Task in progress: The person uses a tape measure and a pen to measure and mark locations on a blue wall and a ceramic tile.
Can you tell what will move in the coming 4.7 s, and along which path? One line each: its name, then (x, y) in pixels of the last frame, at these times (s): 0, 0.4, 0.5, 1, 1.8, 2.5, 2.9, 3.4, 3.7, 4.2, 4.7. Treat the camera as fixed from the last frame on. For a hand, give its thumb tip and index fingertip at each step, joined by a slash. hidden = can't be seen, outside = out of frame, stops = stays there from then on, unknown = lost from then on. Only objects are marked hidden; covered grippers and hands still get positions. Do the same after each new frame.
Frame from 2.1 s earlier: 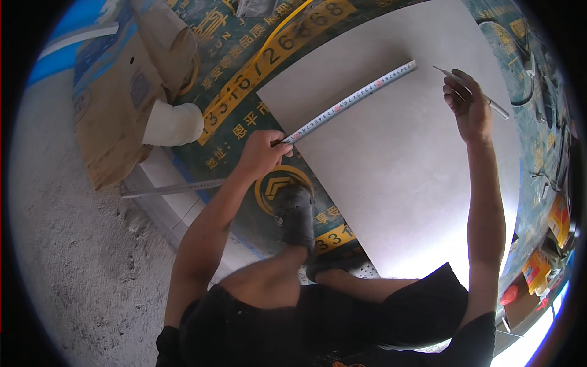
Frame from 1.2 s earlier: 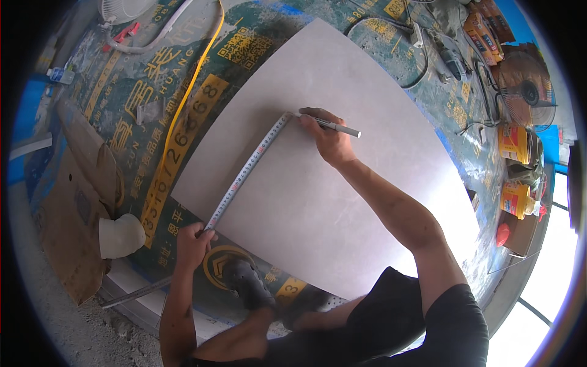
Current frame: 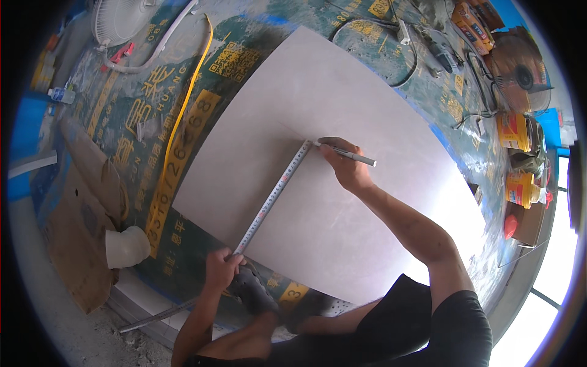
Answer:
steel measuring tape strip: (249, 233) (251, 232) (250, 233) (238, 204) (236, 199) (238, 196) (236, 202) (240, 195) (241, 191) (240, 194) (237, 201)
silver marking pen: (345, 153) (277, 203) (269, 210) (264, 167) (264, 158) (268, 157) (257, 174) (263, 165) (265, 162) (266, 162) (272, 156)
left hand: (239, 257)/(240, 262) (241, 256)/(240, 261) (240, 255)/(240, 260) (221, 246)/(222, 250) (217, 244)/(218, 247) (218, 243)/(218, 246) (218, 243)/(220, 247) (217, 244)/(219, 247) (217, 243)/(219, 246) (218, 245)/(219, 248) (220, 242)/(223, 243)
right hand: (326, 148)/(324, 144) (273, 202)/(268, 191) (265, 214)/(261, 205) (258, 175)/(260, 166) (258, 168)/(260, 157) (260, 167)/(263, 155) (253, 180)/(252, 168) (256, 174)/(256, 163) (256, 171)/(258, 160) (258, 170)/(257, 160) (260, 165)/(263, 154)

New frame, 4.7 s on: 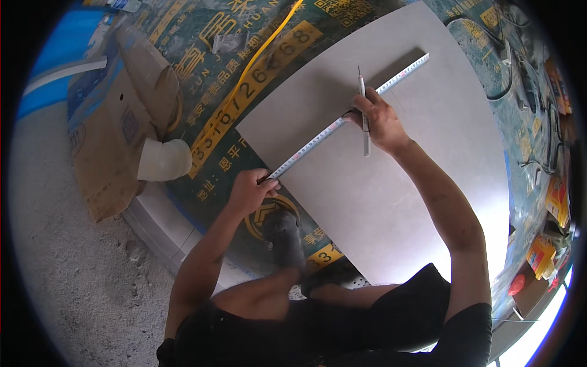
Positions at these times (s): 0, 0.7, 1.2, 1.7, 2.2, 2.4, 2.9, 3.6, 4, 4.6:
steel measuring tape strip: (310, 145) (332, 129) (347, 111) (346, 113) (343, 110) (346, 116) (361, 140) (388, 167) (399, 90) (356, 36)
silver marking pen: (364, 112) (450, 88) (465, 86) (460, 81) (457, 76) (461, 82) (472, 108) (486, 177) (452, 211) (423, 132)
left hand: (274, 180)/(275, 182) (273, 182)/(274, 186) (271, 184)/(272, 186) (272, 183)/(272, 187) (271, 182)/(272, 185) (273, 187)/(274, 188) (288, 203)/(289, 206) (260, 180)/(259, 180) (380, 78)/(375, 73) (342, 30)/(339, 31)
right hand: (349, 116)/(355, 106) (435, 65)/(432, 55) (454, 67)/(446, 64) (443, 62)/(437, 63) (437, 58)/(434, 60) (441, 64)/(437, 65) (457, 91)/(453, 90) (480, 162)/(489, 150) (448, 198)/(457, 190) (425, 126)/(424, 115)

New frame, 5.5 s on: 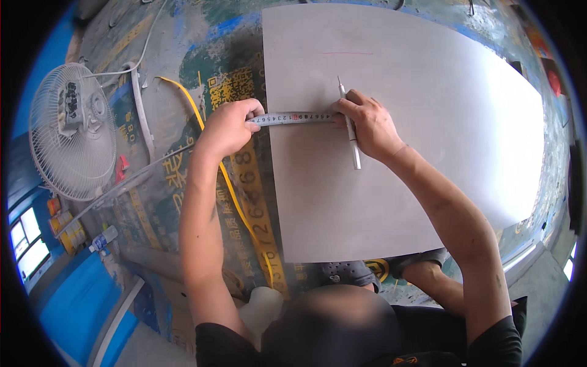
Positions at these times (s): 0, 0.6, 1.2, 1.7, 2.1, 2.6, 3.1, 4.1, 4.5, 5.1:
steel measuring tape strip: (259, 120) (200, 143) (192, 141) stops
silver marking pen: (349, 125) (343, 124) (337, 125) (340, 125) (373, 142) (366, 165) (357, 164) (350, 160) stops
left hand: (257, 127)/(258, 119) (269, 123)/(268, 118) (261, 126)/(262, 121) stops
right hand: (347, 117)/(341, 112) (334, 116)/(331, 112) (336, 119)/(326, 112) (339, 122)/(329, 113) (351, 123)/(355, 110) (346, 150)/(347, 137) (340, 147)/(342, 140) (336, 145)/(337, 138) stops

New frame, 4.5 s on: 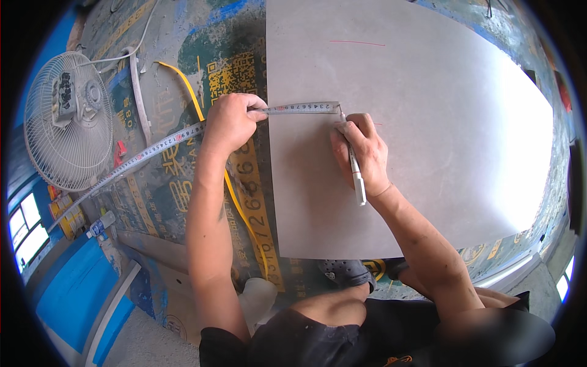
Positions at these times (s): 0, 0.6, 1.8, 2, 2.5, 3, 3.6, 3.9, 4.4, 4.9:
steel measuring tape strip: (189, 132) (189, 133) (188, 146) (188, 145) (176, 134) (164, 91) (139, 74) (154, 85) (166, 79) (163, 85)
silver marking pen: (352, 157) (352, 157) (350, 178) (352, 171) (379, 169) (391, 156) stops
left hand: (263, 113)/(264, 110) (261, 114)/(262, 108) (261, 132)/(262, 128) (261, 132)/(262, 126) (259, 110)/(259, 106) (245, 42)/(245, 42) (258, 21)/(257, 19) (254, 39)/(256, 37) (258, 40)/(258, 39) (254, 44)/(258, 43)
right hand: (338, 139)/(340, 132) (337, 138)/(340, 131) (338, 158)/(338, 150) (340, 153)/(340, 144) (366, 148)/(364, 143) (376, 133)/(377, 129) (370, 137)/(372, 130) stops

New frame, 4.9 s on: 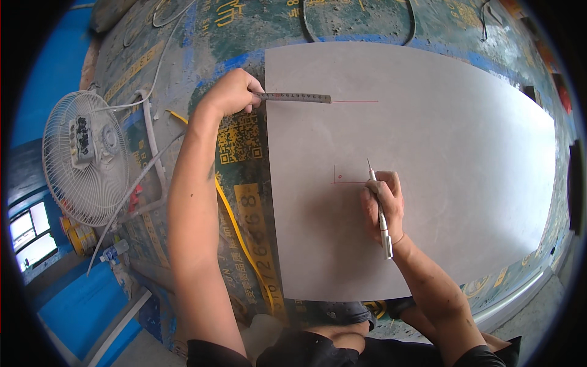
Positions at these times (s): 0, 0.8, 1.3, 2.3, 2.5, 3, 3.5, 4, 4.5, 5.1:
steel measuring tape strip: (174, 140) (177, 136) (183, 128) (184, 126) (183, 134) (188, 146) (186, 148) (235, 276) (326, 236) (558, 216)
silver marking pen: (380, 211) (373, 162) (356, 135) (351, 122) (353, 136) (357, 141) (387, 137) (426, 234) (523, 264) (505, 290)
left hand: (256, 101)/(260, 99) (258, 98)/(259, 100) (257, 97)/(259, 101) (256, 95)/(259, 97) (257, 108)/(259, 109) (258, 118)/(260, 119) (260, 117)/(263, 119) (361, 226)/(362, 226) (423, 328)/(442, 325) (404, 275)/(408, 272)
right hand: (364, 193)/(367, 186) (357, 135)/(356, 125) (344, 117)/(348, 104) (339, 103)/(342, 96) (340, 116)/(344, 107) (343, 120)/(347, 112) (367, 109)/(369, 98) (401, 242)/(405, 214) (508, 262)/(520, 255) (511, 279)/(509, 283)

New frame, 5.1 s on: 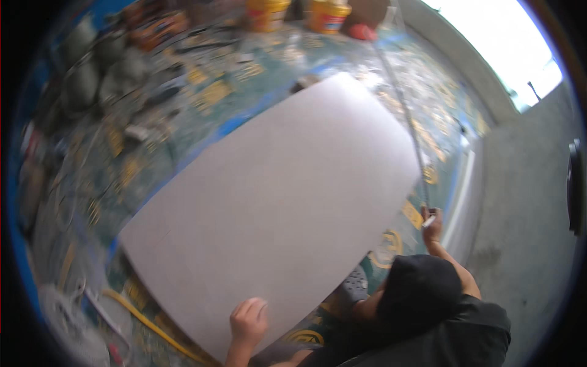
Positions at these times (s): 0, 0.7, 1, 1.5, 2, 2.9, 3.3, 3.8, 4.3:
steel measuring tape strip: (410, 124) (426, 174) stops
silver marking pen: (429, 220) (389, 211) (331, 251) (404, 216) (397, 228) (385, 243) (390, 231) (393, 217) (399, 201)
large light grey ceramic tile: (289, 204) (289, 204) (289, 204) (271, 216) (287, 213) (278, 237) (280, 227) (284, 212) (290, 209)
left hand: (264, 308)/(264, 305) (292, 302)/(288, 300) (203, 275)/(187, 272) (150, 291)/(168, 282) (149, 275)/(155, 263) (139, 296)/(145, 286) (157, 311)/(166, 302) (166, 301)/(176, 295) (180, 287)/(189, 287)
right hand: (424, 209)/(428, 212) (385, 206)/(385, 198) (322, 251)/(312, 235) (398, 211)/(397, 212) (393, 221)/(397, 217) (379, 240)/(387, 241) (384, 228)/(393, 231) (386, 214)/(393, 213) (392, 199)/(400, 200)

